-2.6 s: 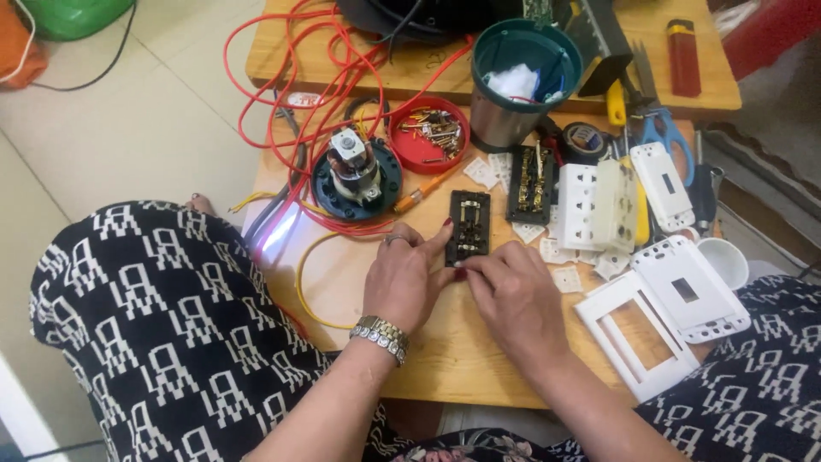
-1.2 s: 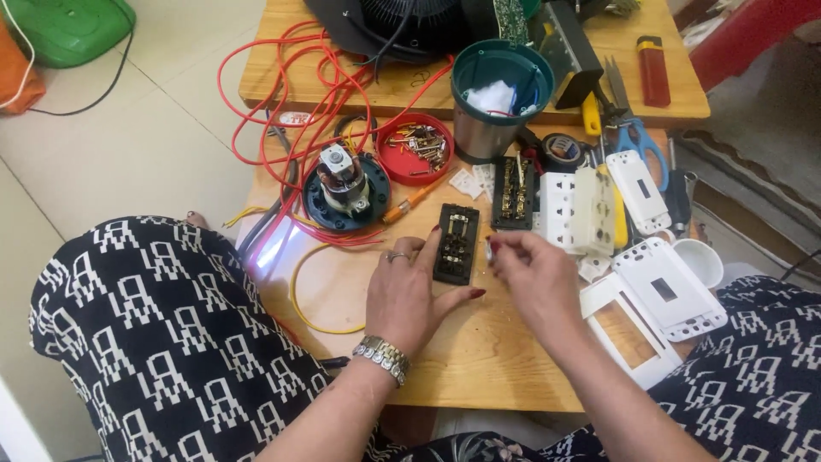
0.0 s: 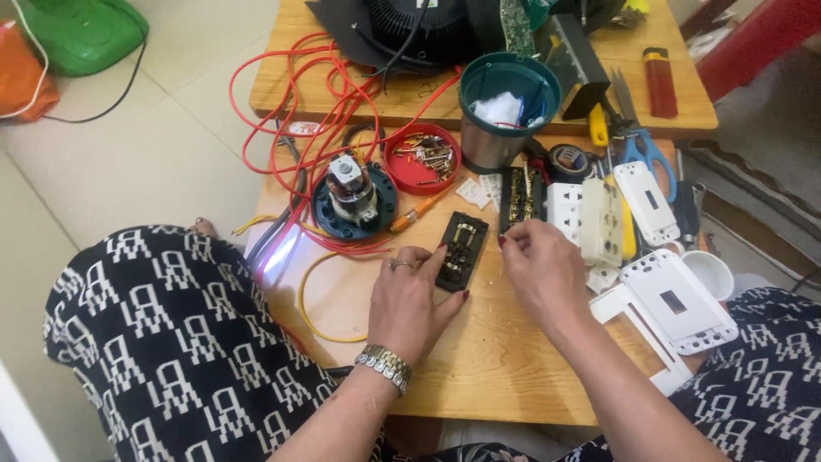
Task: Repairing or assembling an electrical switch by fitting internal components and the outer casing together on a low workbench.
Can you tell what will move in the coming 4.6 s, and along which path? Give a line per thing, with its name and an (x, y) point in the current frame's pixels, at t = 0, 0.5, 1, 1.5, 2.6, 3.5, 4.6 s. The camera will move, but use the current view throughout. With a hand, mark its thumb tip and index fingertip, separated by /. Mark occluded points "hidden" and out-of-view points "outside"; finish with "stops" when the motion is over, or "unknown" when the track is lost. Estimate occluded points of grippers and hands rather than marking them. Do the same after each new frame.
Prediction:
small white cotton wad: (500, 237) (478, 243) (481, 238) (501, 267) (480, 223) hidden (434, 259)
left hand: (462, 295)/(443, 250) (461, 296)/(442, 250) (459, 298)/(443, 249) (462, 290)/(430, 244) (434, 285)/(430, 238) (440, 277)/(438, 266) (437, 279)/(439, 266)
right hand: (506, 247)/(505, 243) (485, 247)/(480, 245) (488, 245)/(485, 243) (504, 270)/(498, 264) (488, 227)/(485, 221) (441, 263)/(439, 263) (441, 271)/(442, 269)

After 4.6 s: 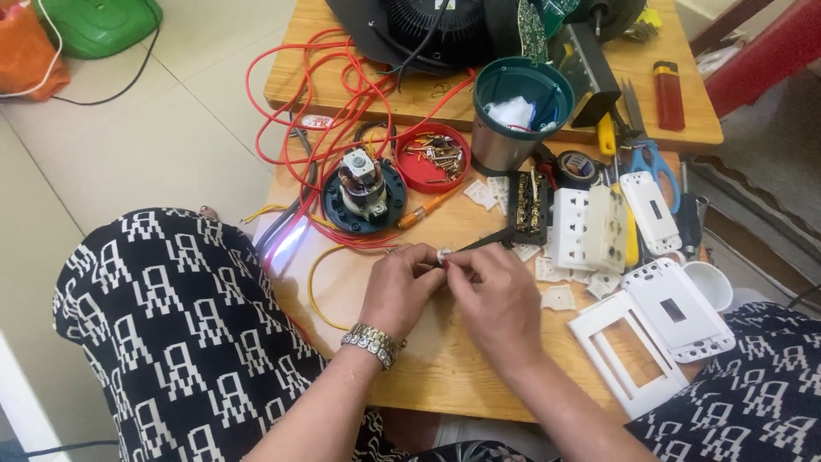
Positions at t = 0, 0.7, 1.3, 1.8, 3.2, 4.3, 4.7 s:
black rectangular socket base: (475, 246) (469, 254) (475, 250) (475, 271) (458, 259) (463, 260) (464, 257)
small white cotton wad: (443, 255) (491, 235) (510, 226) (484, 245) (475, 240) stops
left hand: (445, 275)/(446, 263) (449, 274)/(448, 263) (451, 275)/(450, 263) (469, 284)/(472, 258) (462, 288)/(435, 248) stops
right hand: (449, 267)/(451, 266) (497, 242)/(498, 245) (513, 236)/(514, 234) (499, 251)/(492, 243) (482, 253)/(482, 252) (483, 244)/(488, 235) (485, 247)/(480, 242)

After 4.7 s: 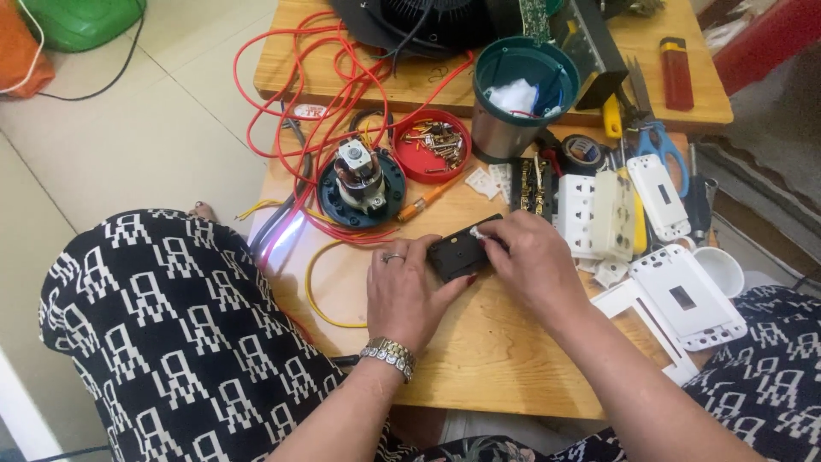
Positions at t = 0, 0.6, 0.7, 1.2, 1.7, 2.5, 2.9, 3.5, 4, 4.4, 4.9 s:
small white cotton wad: (476, 232) (449, 238) (447, 241) (450, 244) (450, 238) (451, 238) (449, 238) (447, 241) (468, 240) (468, 237) (497, 223)
right hand: (487, 238)/(482, 233) (453, 246)/(453, 243) (453, 250)/(452, 243) (457, 251)/(456, 247) (452, 246)/(457, 246) (454, 247)/(455, 246) (450, 246)/(454, 247) (453, 246)/(454, 248) (471, 252)/(476, 251) (473, 246)/(479, 247) (506, 227)/(506, 222)

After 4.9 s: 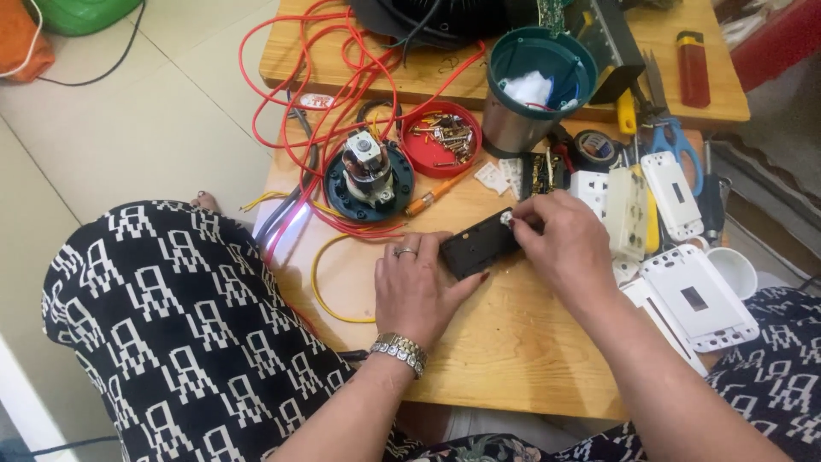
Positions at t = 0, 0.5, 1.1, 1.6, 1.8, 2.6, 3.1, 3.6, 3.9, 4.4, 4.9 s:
small white cotton wad: (508, 218) (505, 218) (489, 248) (489, 247) (458, 261) (467, 260) (478, 249) (491, 243) (491, 247) stops
left hand: (479, 281)/(447, 238) (478, 282)/(456, 232) (476, 280)/(452, 230) (472, 280)/(454, 226) stops
right hand: (517, 222)/(517, 218) (513, 224)/(515, 217) (503, 260)/(498, 255) (502, 250)/(499, 253) (467, 268)/(467, 268) (471, 261)/(483, 267) (489, 258)/(488, 257) (504, 250)/(500, 249) (502, 252)/(502, 253) (493, 255)/(497, 254) (499, 252)/(501, 257)

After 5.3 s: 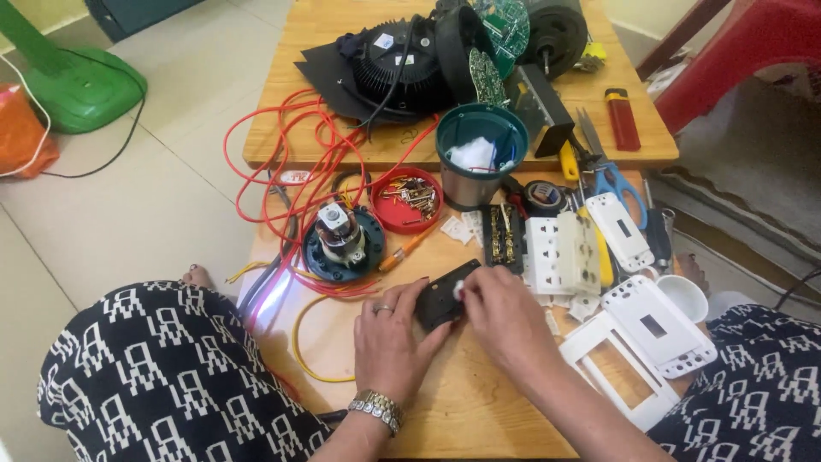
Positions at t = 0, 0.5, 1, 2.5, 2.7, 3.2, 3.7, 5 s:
left hand: (450, 325)/(425, 281) (454, 323)/(426, 272) (466, 318)/(446, 275) stops
right hand: (463, 296)/(464, 298) (473, 307)/(475, 301) (485, 301)/(483, 302) (485, 299)/(486, 295) (474, 303)/(476, 308) (474, 297)/(477, 303) (478, 298)/(476, 302) (486, 290)/(483, 291)

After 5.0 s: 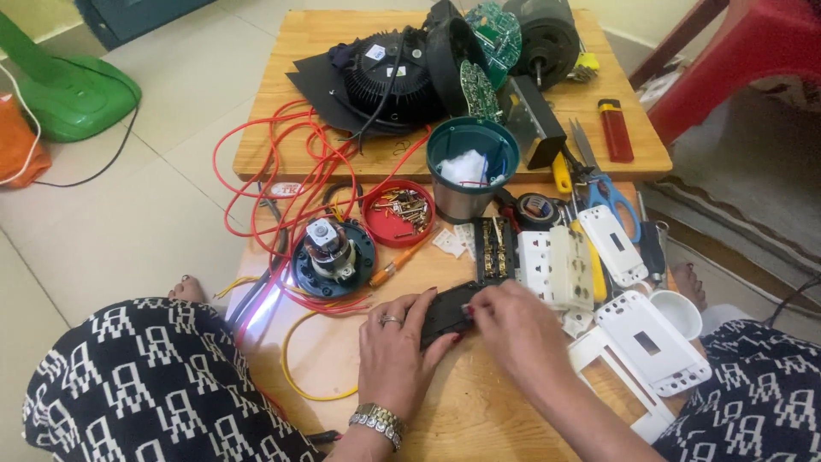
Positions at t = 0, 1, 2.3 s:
black rectangular socket base: (450, 312) (430, 296) (434, 295)
small white cotton wad: (466, 309) hidden (502, 360)
left hand: (455, 336)/(432, 291) (433, 322)/(420, 282) (444, 325)/(425, 287)
right hand: (478, 308)/(475, 309) (504, 336)/(500, 348) unknown

